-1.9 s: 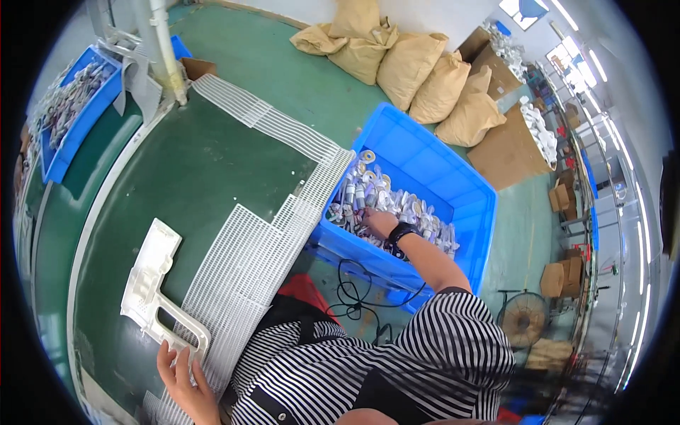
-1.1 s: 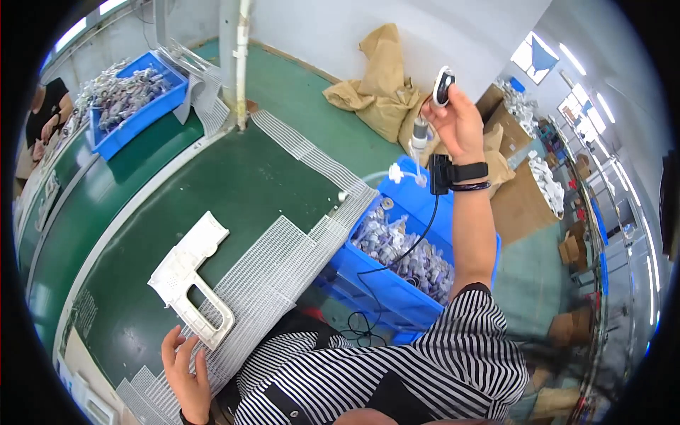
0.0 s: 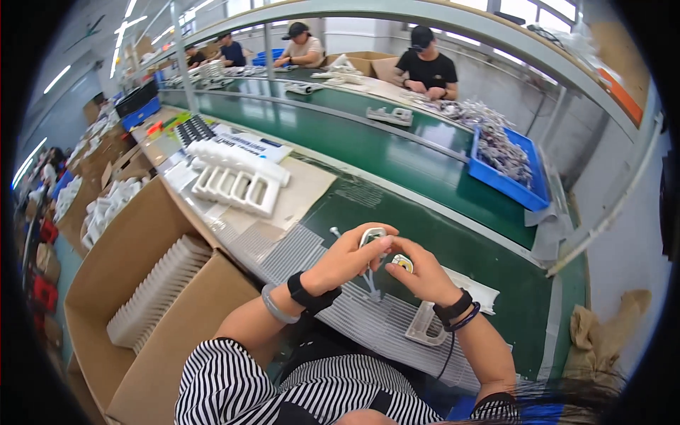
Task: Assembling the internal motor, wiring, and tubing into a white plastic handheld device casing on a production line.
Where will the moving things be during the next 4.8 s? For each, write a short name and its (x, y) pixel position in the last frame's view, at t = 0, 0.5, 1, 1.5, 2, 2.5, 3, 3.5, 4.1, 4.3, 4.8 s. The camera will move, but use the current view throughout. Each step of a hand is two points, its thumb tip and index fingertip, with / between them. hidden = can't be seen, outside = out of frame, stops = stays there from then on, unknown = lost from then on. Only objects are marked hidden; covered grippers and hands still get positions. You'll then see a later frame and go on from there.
motor, wiring and tubing assembly: (373, 260) (355, 238) (349, 249) (353, 256) (364, 256) (407, 276) (412, 282) (403, 271) (390, 263) (391, 257) (368, 260)
left hand: (383, 234)/(392, 233) (329, 203)/(346, 204) (331, 204)/(349, 207) (336, 205)/(357, 211) (346, 210)/(374, 217) (361, 219)/(381, 221) (362, 208)/(385, 213) (368, 210)/(386, 214) (346, 203)/(367, 207) (345, 209)/(361, 209) (349, 213)/(363, 216)
right hand: (393, 264)/(392, 237) (379, 248)/(379, 244) (373, 285)/(367, 275) (359, 305)/(351, 288) (343, 304)/(332, 291) (405, 293)/(405, 266) (406, 299)/(411, 274) (410, 285)/(396, 275) (381, 281)/(364, 284) (395, 281)/(383, 287) (372, 311)/(363, 298)

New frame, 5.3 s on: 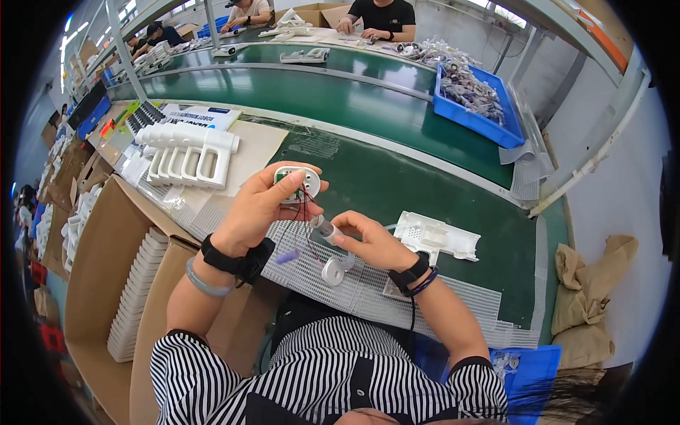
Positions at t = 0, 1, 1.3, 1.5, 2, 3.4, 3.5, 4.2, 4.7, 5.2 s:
motor, wiring and tubing assembly: (324, 227) (360, 268) (474, 271) (509, 307) (434, 233) (395, 247) stops
white plastic casing half: (430, 240) (430, 240) (430, 240) (430, 240) (430, 240) (398, 247) (400, 246) (405, 245) (398, 248) (405, 247)
left hand: (297, 171)/(314, 172) (347, 181)/(358, 172) (440, 228)/(444, 214) (484, 296)/(484, 296) (409, 234)/(410, 230) (371, 226)/(356, 226) (371, 229)/(356, 228) (366, 230)/(353, 226) (365, 232)/(354, 226) (366, 230)/(361, 214)
right hand: (333, 240)/(328, 222) (373, 292)/(342, 283) (482, 291)/(473, 268) (520, 324)/(523, 300) (449, 244)/(449, 229) (404, 264)/(412, 249) (405, 259)/(412, 245) (408, 264)/(411, 251) (401, 263)/(407, 251) (539, 323)/(486, 348)

